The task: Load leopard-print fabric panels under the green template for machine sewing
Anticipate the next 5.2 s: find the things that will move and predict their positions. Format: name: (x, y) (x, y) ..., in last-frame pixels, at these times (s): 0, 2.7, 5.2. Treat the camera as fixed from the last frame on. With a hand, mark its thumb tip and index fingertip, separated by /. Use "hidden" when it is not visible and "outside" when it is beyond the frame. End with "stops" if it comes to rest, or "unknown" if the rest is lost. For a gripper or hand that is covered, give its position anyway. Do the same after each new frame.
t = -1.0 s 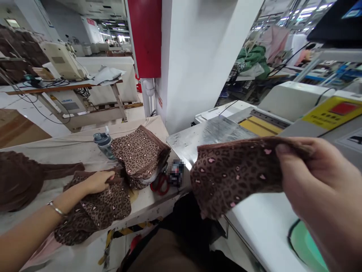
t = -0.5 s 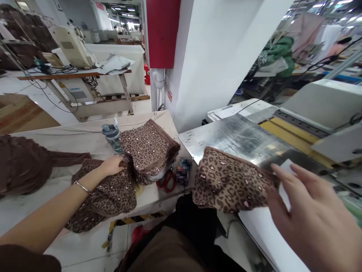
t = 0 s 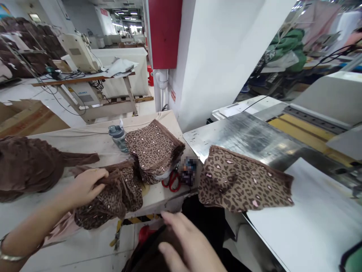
leopard-print fabric panel: (243, 181) (243, 181) outside
left hand: (104, 184)/(107, 182) (91, 182)/(76, 173) outside
right hand: (164, 244)/(160, 213) (133, 186)/(137, 174) unknown

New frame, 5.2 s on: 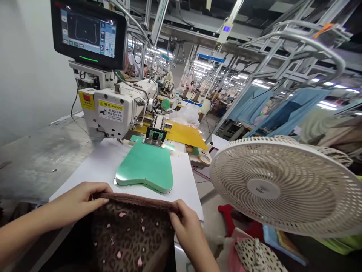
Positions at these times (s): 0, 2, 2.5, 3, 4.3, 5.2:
leopard-print fabric panel: (135, 234) (174, 179) (122, 180) (143, 191) (143, 187) (144, 187)
right hand: (173, 213)/(173, 218) (173, 158)/(176, 159) (171, 156)/(176, 160) (171, 155)/(175, 159) (174, 195)/(170, 194) (172, 193)/(168, 193)

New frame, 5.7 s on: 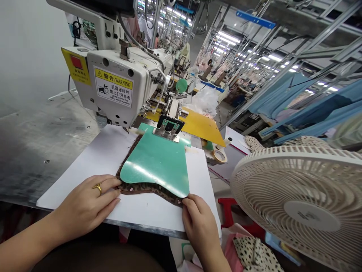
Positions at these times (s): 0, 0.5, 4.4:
leopard-print fabric panel: (150, 189) (149, 189) (150, 145)
left hand: (114, 196)/(120, 194) (114, 196)/(122, 194) outside

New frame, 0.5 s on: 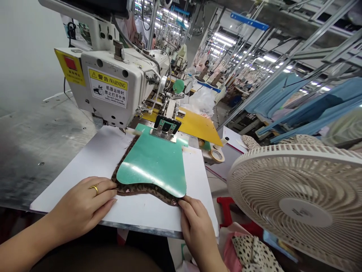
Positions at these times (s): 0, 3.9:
leopard-print fabric panel: (147, 190) (147, 146)
left hand: (111, 197)/(118, 195) outside

